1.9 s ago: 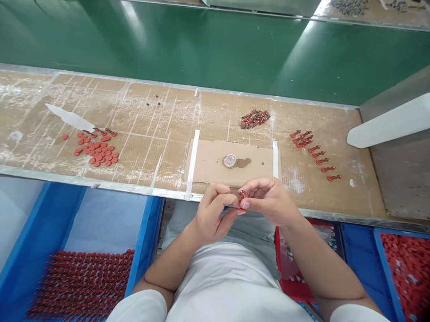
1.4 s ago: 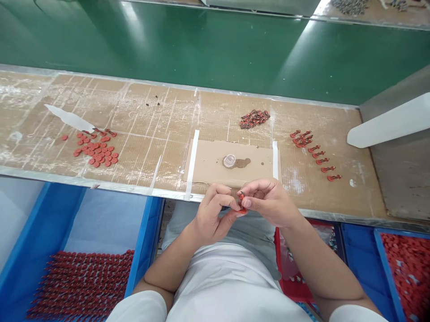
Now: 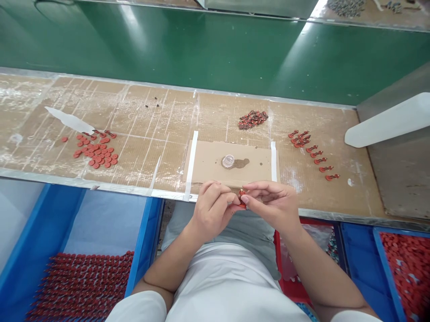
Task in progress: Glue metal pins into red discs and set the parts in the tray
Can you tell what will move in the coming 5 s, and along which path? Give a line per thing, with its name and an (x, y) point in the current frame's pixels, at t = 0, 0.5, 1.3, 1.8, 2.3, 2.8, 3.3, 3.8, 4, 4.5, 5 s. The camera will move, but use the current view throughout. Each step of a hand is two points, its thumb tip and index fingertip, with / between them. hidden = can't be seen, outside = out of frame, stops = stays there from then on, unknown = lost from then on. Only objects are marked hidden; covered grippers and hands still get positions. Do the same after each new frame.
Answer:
red disc with metal pin: (242, 199) (241, 201) (241, 204) (244, 203) (251, 206) (251, 203) (315, 170) (304, 165) stops
red disc with metal pin: (319, 161) (319, 161) (319, 161) (319, 161) (319, 161) (319, 161) (319, 161) (319, 161) (319, 161) (321, 158) (280, 192)
left hand: (241, 204)/(238, 203) (240, 208)/(238, 205) (242, 210)/(239, 208) (239, 212)/(241, 210) (241, 210)/(242, 208) (240, 208)/(244, 209) (225, 193)/(232, 188) (224, 190)/(230, 185) (225, 190)/(230, 186) (227, 191)/(235, 186) (279, 202)/(279, 185)
right hand: (241, 199)/(242, 188) (242, 204)/(240, 192) (241, 209)/(241, 195) (244, 211)/(243, 196) (250, 212)/(247, 197) (250, 212)/(247, 198) (305, 173)/(307, 166) (306, 166)/(315, 160) (327, 160)/(336, 155) (325, 158)/(331, 154) (291, 191)/(298, 182)

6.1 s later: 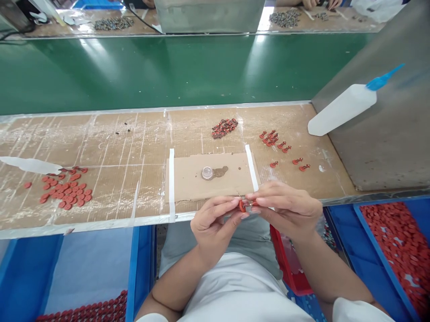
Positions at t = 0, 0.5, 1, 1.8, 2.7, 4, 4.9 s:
red disc with metal pin: (244, 206) (242, 213) (238, 204) (242, 213) (246, 218) hidden hidden
left hand: (244, 216)/(238, 203) (237, 219)/(239, 217) (238, 213)/(232, 206) (239, 220)/(236, 214) (240, 223)/(241, 220) unknown
right hand: (252, 209)/(257, 202) (256, 222)/(254, 222) (249, 210)/(249, 205) (245, 213)/(242, 201) (247, 218)/(243, 188) (302, 174)/(304, 170) (287, 165)/(298, 157)

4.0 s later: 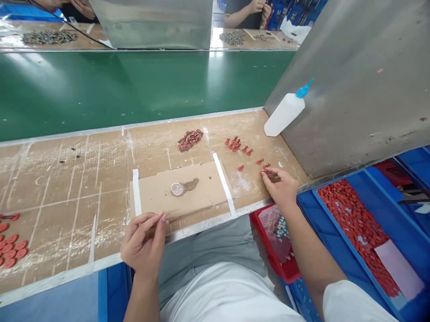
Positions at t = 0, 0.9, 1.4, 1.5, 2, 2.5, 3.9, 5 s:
right hand: (264, 173)/(266, 169) (252, 167)/(259, 158) (249, 164)/(258, 152) (253, 167)/(262, 154) (255, 172)/(262, 163) (248, 165)/(256, 157) (236, 160)/(245, 133) (225, 140)/(227, 141)

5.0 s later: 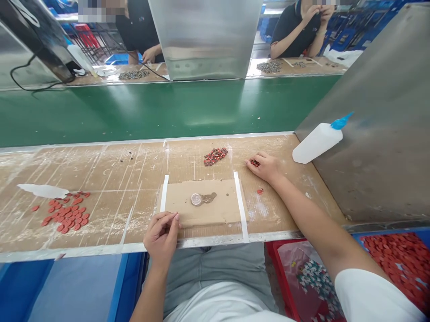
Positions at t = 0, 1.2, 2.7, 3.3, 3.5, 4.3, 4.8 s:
handful of red discs with pins: (255, 163) (262, 157) (274, 187) (275, 185) (278, 180) (126, 296) outside
left hand: (178, 218)/(177, 215) (214, 226)/(218, 218) (260, 204)/(256, 195) (180, 293)/(177, 287) (176, 291)/(174, 286) (154, 300)/(153, 297) (158, 308)/(155, 310)
right hand: (247, 161)/(250, 162) (256, 154)/(258, 161) (260, 186)/(266, 184) (262, 180)/(267, 184) (265, 174)/(267, 180) unknown

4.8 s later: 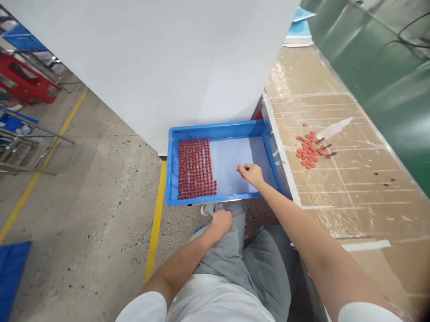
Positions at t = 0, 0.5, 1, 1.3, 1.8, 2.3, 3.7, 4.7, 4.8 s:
handful of red discs with pins: (243, 169) (223, 165) (218, 165) (216, 163) (209, 163) stops
red disc with metal pin: hidden hidden hidden hidden hidden (227, 173) (215, 176) stops
left hand: (231, 222)/(227, 217) (232, 233)/(233, 231) (236, 224)/(240, 220) (237, 220)/(240, 218) (238, 213)/(240, 216) stops
right hand: (238, 165)/(242, 175) (225, 171)/(230, 172) (226, 174)/(229, 169) (232, 172)/(233, 161) (240, 166)/(241, 164) (227, 175)/(227, 174) (219, 177)/(214, 174) (232, 170)/(230, 166) (233, 171)/(231, 167)

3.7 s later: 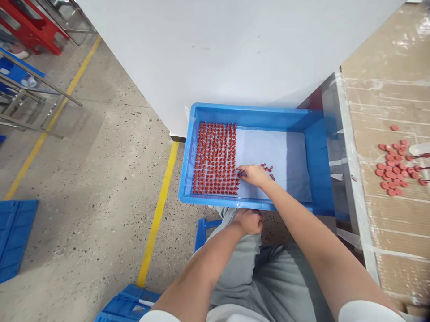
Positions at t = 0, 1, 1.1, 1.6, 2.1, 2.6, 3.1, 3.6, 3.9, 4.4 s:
red disc with metal pin: hidden hidden hidden (252, 168) (251, 168) (241, 170) (241, 169) (239, 169) stops
right hand: (243, 176)/(237, 170) (262, 171)/(259, 165) (263, 172)/(260, 166) (255, 172)/(254, 170) (251, 170)/(254, 170) (247, 172)/(245, 167) (244, 171)/(240, 167) (242, 172)/(238, 168) (241, 172)/(238, 169) (262, 160)/(262, 156)

